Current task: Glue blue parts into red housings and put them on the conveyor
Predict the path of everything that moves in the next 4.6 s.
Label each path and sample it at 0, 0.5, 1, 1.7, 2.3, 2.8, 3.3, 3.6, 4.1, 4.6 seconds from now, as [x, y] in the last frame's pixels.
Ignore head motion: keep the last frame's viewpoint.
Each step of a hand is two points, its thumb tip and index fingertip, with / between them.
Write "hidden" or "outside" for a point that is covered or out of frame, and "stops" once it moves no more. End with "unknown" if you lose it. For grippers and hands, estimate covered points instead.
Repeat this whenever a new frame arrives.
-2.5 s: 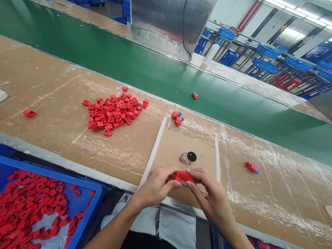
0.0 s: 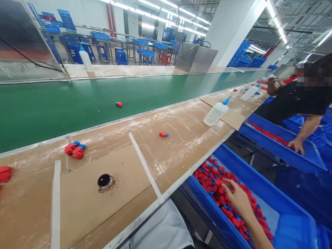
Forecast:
red piece with blue tip: [119, 104] [119, 104] [130, 114] [156, 154] [155, 159] [129, 176] [125, 180] stops
red plastic housing: hidden hidden outside outside [79, 224] [99, 219] [104, 222] stops
right hand: [223, 182]/[223, 180] [148, 119]/[148, 116] [126, 115]/[126, 116] [150, 157]/[153, 155] [150, 165]/[149, 159] [123, 185]/[121, 178] [117, 191]/[114, 186] [117, 191]/[114, 186] [117, 191]/[114, 186] [118, 190]/[112, 187]

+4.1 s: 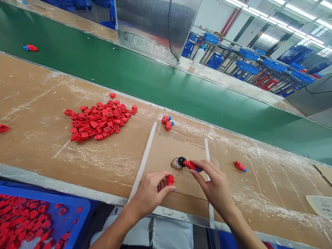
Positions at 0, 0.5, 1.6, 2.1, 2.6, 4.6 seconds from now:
red piece with blue tip: [192, 165] [192, 164] [183, 178] [177, 184] [172, 189] hidden
red plastic housing: [170, 180] [170, 180] [169, 182] [169, 183] [167, 186] hidden
left hand: [174, 186]/[175, 182] [174, 187]/[174, 184] [173, 191]/[174, 182] [174, 192]/[178, 184] [170, 194]/[174, 193] [126, 116]/[120, 116]
right hand: [192, 169]/[190, 163] [193, 169]/[190, 163] [186, 182]/[184, 172] [181, 188]/[177, 181] [179, 192]/[171, 190] [279, 218]/[277, 211]

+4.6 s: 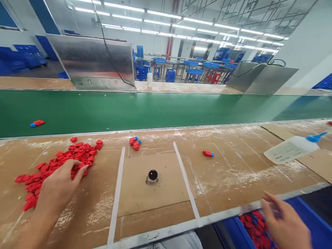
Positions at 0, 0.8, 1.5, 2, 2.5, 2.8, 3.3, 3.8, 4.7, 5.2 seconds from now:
red piece with blue tip: [208, 154] [206, 159] [165, 175] [163, 178] [162, 178] [161, 179] [162, 180] [164, 178] [152, 198] [153, 206]
red plastic housing: [81, 167] [129, 196] [146, 204] [146, 205] [147, 206] [147, 206] [148, 206] [148, 208] [149, 207] [150, 211]
left hand: [86, 161]/[83, 162] [132, 197]/[132, 193] [152, 207]/[149, 208] [153, 207]/[150, 208] [155, 208]/[151, 211] [155, 209]/[150, 212] [155, 210]/[151, 212] [155, 211]/[151, 212] [154, 212]/[154, 208] [156, 218]/[155, 217]
right hand: [252, 191]/[251, 185] [204, 159]/[203, 154] [166, 179]/[162, 174] [165, 182]/[162, 177] [164, 181]/[160, 178] [163, 183]/[159, 179] [164, 183]/[159, 179] [165, 181]/[162, 176] [157, 202]/[151, 196] [157, 210]/[151, 203]

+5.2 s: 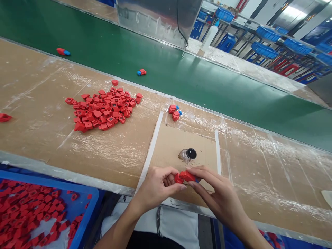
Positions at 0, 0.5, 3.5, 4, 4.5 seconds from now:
red piece with blue tip: [142, 72] [142, 72] [142, 72] [194, 65] [242, 99]
red plastic housing: hidden hidden [123, 115] [130, 118] [157, 151]
left hand: [186, 188]/[182, 185] [181, 186]/[183, 186] [123, 116]/[119, 121] [131, 120]/[133, 116] [161, 154]/[159, 148]
right hand: [191, 182]/[186, 173] [189, 186]/[182, 182] unknown

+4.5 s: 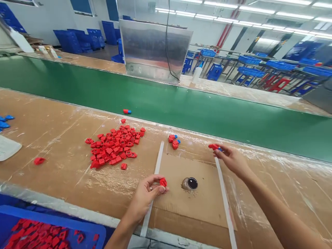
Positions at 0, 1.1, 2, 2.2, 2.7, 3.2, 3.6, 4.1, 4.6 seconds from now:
red piece with blue tip: [215, 147] [224, 185] [207, 191] [206, 191] [204, 191] [204, 192] [204, 190] [194, 204] [191, 208]
red plastic housing: [163, 183] [179, 198] [181, 202] [182, 201] [181, 201] [181, 201] [182, 201] stops
left hand: [167, 186]/[165, 178] [183, 203]/[181, 192] [186, 210]/[185, 202] [186, 210]/[185, 202] [186, 209]/[185, 202] [186, 209]/[185, 201] [186, 209]/[185, 202] [186, 210]/[188, 199] [186, 211]/[189, 200]
right hand: [216, 149]/[212, 145] [223, 183]/[217, 177] [208, 191]/[204, 183] [207, 191]/[203, 183] [207, 192]/[203, 183] [207, 192]/[204, 183] [208, 189]/[206, 182] [198, 206]/[193, 197] [194, 209]/[189, 199]

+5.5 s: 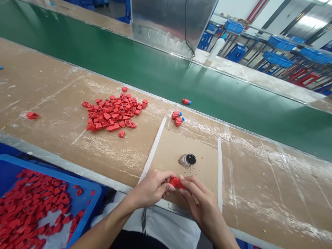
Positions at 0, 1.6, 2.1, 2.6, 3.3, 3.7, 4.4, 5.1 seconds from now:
red piece with blue tip: [186, 102] [186, 102] [186, 102] [228, 104] [207, 163] [194, 156] [190, 158] [192, 157]
red plastic housing: [122, 134] [119, 133] hidden hidden [176, 180] stops
left hand: [172, 186]/[178, 190] [116, 131]/[115, 130] unknown

